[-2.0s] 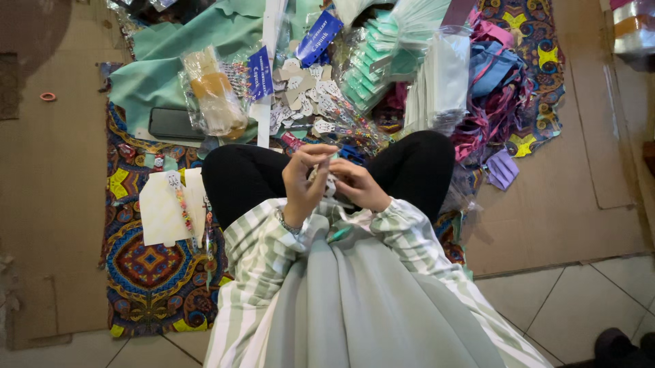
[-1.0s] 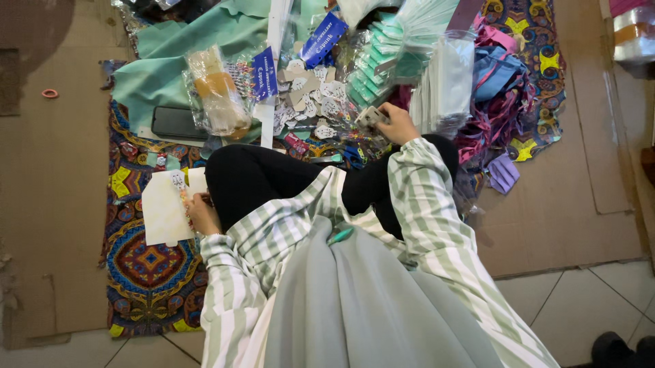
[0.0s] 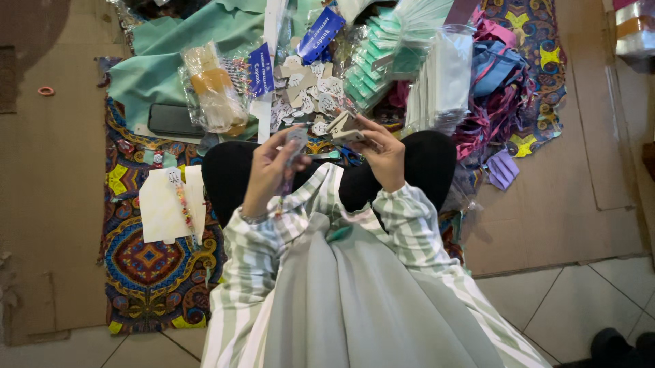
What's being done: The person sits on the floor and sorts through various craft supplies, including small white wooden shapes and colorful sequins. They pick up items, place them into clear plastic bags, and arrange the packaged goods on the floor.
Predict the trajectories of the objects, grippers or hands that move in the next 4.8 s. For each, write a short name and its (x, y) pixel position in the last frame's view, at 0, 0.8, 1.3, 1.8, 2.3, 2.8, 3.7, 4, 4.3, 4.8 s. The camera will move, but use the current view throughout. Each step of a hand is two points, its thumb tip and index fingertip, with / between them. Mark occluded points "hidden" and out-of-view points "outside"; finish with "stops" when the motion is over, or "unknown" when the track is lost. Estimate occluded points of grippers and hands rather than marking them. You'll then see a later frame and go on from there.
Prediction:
small beige handheld punch: (346, 129) (362, 126) (367, 152) (362, 158) (363, 158) (358, 152) (383, 134) (357, 180) (341, 188) (375, 114)
bead bracelet in narrow sleeve: (293, 153) (321, 149) hidden hidden hidden (280, 172) (312, 162) (310, 150) (309, 154) (359, 118)
left hand: (294, 144)/(298, 126) (328, 141)/(324, 130) (336, 151)/(336, 155) (330, 156)/(333, 160) (327, 159)/(334, 166) (324, 158)/(336, 164) (323, 155)/(322, 153) (306, 138)/(293, 146) (306, 139)/(289, 143) (198, 181)/(185, 178)
right hand: (347, 145)/(353, 135) (368, 140)/(374, 137) (360, 176)/(362, 175) (358, 178)/(357, 179) (361, 175)/(359, 178) (354, 166)/(355, 159) (392, 145)/(404, 135) (349, 171)/(342, 164) (323, 187)/(319, 178) (374, 112)/(371, 110)

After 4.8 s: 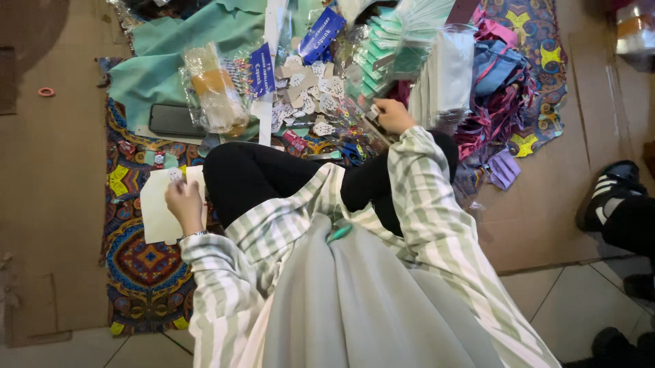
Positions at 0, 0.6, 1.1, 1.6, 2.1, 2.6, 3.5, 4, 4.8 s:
small beige handheld punch: (375, 114) (372, 120) (353, 127) (337, 151) (329, 147) (338, 156) (352, 167) stops
bead bracelet in narrow sleeve: (178, 182) (179, 190) (167, 194) (131, 231) (297, 179) (301, 191) hidden hidden hidden
left hand: (197, 182)/(184, 179) (202, 196)/(182, 191) (186, 193)/(179, 190) (178, 161)/(167, 148) (304, 153)/(301, 137) (309, 154)/(307, 151) (316, 164)/(318, 175) (318, 161)/(322, 173) (313, 160)/(318, 173)
right hand: (373, 113)/(371, 111) (370, 128)/(382, 119) (351, 137)/(362, 127) (337, 156)/(345, 148) (335, 159)/(337, 152) (345, 165)/(344, 165) (339, 187)/(339, 190) (343, 183)/(348, 187) (349, 184)/(349, 186)

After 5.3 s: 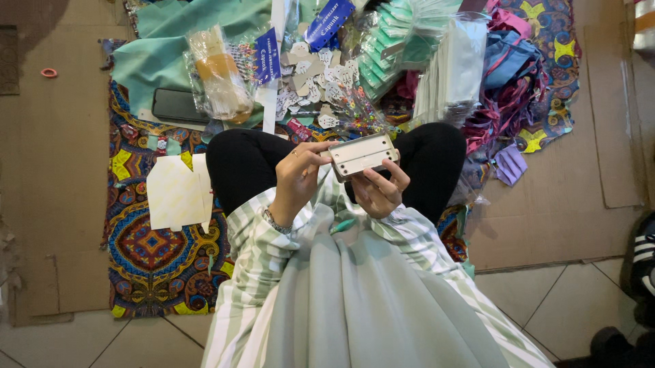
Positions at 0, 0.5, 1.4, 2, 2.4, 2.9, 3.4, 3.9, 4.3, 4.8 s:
small beige handheld punch: (362, 155) (360, 152) (358, 137) (361, 117) (341, 123) (319, 134) stops
bead bracelet in narrow sleeve: hidden hidden (327, 172) (301, 159) (278, 141) (268, 129) (297, 130) (358, 97) hidden hidden
left hand: (324, 150)/(330, 162) (322, 150)/(329, 163) (324, 147)/(330, 138) (304, 143)/(308, 130) (253, 130)/(247, 127) (234, 130)/(222, 138) (279, 114)/(272, 111) (252, 89)/(225, 84) (295, 111)/(272, 97) (303, 122)/(298, 113)
right hand: (353, 175)/(355, 176) (358, 162)/(356, 160) (365, 142)/(368, 135) (365, 129)/(375, 119) (344, 134)/(350, 121) (323, 138)/(322, 127) (325, 142)/(315, 121) (368, 84)/(366, 77) (340, 122)/(377, 92) (340, 113)/(367, 93)

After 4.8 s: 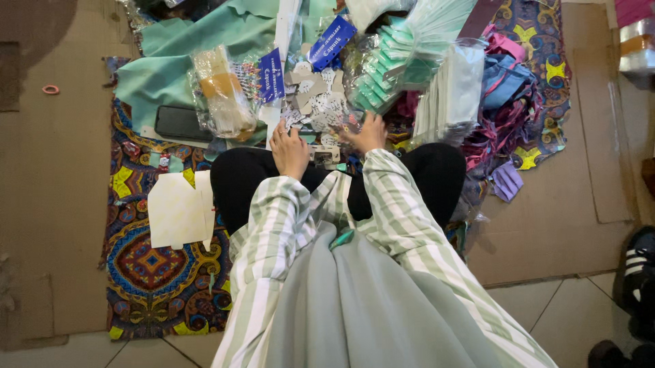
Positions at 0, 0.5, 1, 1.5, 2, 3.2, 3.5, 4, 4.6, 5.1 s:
clear plastic bag: (361, 63) (364, 70) (376, 62) (379, 119) (327, 167) (359, 141) (344, 147) (342, 144) (317, 162) (243, 138)
left hand: (303, 141)/(297, 133) (304, 143)/(299, 135) (301, 141)/(298, 135) (299, 108)/(330, 110) (292, 103)/(312, 105) (359, 187)/(347, 153) (357, 188)/(342, 170) (302, 164)/(289, 160) (283, 179)/(291, 157) (215, 178)/(193, 140)
right hand: (339, 133)/(365, 113) (349, 105)/(352, 100) (394, 79)/(397, 73) (359, 160)/(353, 128) (333, 211)/(310, 198) (360, 179)/(365, 148) (346, 183)/(350, 169) (379, 153)/(373, 148) (350, 155)/(348, 146) (342, 158)/(356, 116)

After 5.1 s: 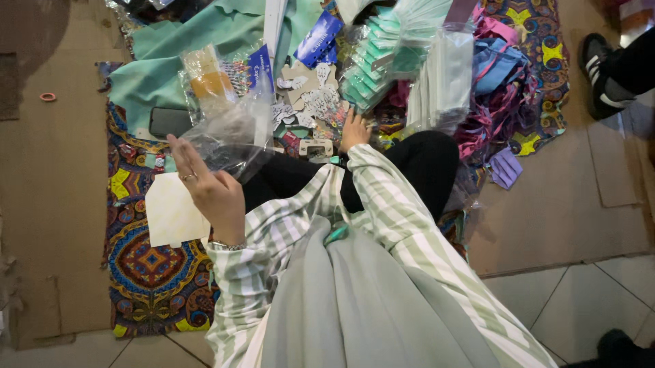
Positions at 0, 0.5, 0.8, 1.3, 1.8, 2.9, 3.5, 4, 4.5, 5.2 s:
clear plastic bag: (233, 133) (230, 124) (231, 126) (239, 126) (244, 128) (330, 141) (340, 136) (330, 131) (334, 139) (335, 138)
bunch of packaged bead bracelets: (333, 116) (333, 111) (360, 88) (377, 93) (365, 96) (407, 112) (338, 141) (330, 135) (334, 143) (334, 149)
left hand: (210, 175)/(185, 137) (222, 162)/(189, 138) (223, 164)/(190, 139) (231, 159)/(201, 134) (245, 158)/(231, 137) (321, 163)/(313, 120) (324, 160)/(318, 119) (318, 154)/(310, 112) (309, 153)/(324, 126) (299, 132)/(309, 131)
right hand: (340, 153)/(352, 109) (338, 132)/(349, 124) (349, 108)/(360, 92) (344, 100)/(370, 81) (335, 110)/(358, 96) (354, 118)/(375, 100) (326, 155)/(371, 85) (335, 146)/(334, 130) (337, 156)/(339, 153) (364, 151)/(371, 138)

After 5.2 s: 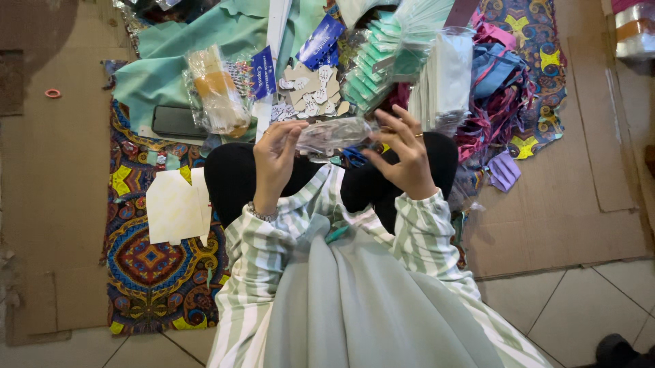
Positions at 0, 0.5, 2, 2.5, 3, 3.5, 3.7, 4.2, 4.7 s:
clear plastic bag: (334, 135) (319, 145) (375, 119) (379, 113) (556, 114) (484, 201) (483, 193) (477, 182) (477, 180)
bunch of packaged bead bracelets: (332, 135) (319, 145) (371, 130) (373, 125) (549, 126) (482, 211) (482, 196) (475, 180) (476, 178)
left hand: (299, 128)/(309, 127) (313, 163)/(307, 135) (319, 171)/(310, 163) (324, 162)/(312, 160) (331, 156)/(320, 162) stops
right hand: (362, 149)/(369, 136) (349, 152)/(346, 134) (415, 129)/(418, 110) (415, 130)/(421, 119) (587, 175)/(578, 171) (491, 242)/(497, 234) (473, 207)/(498, 193) (447, 209)/(451, 184) (458, 198)/(453, 180)

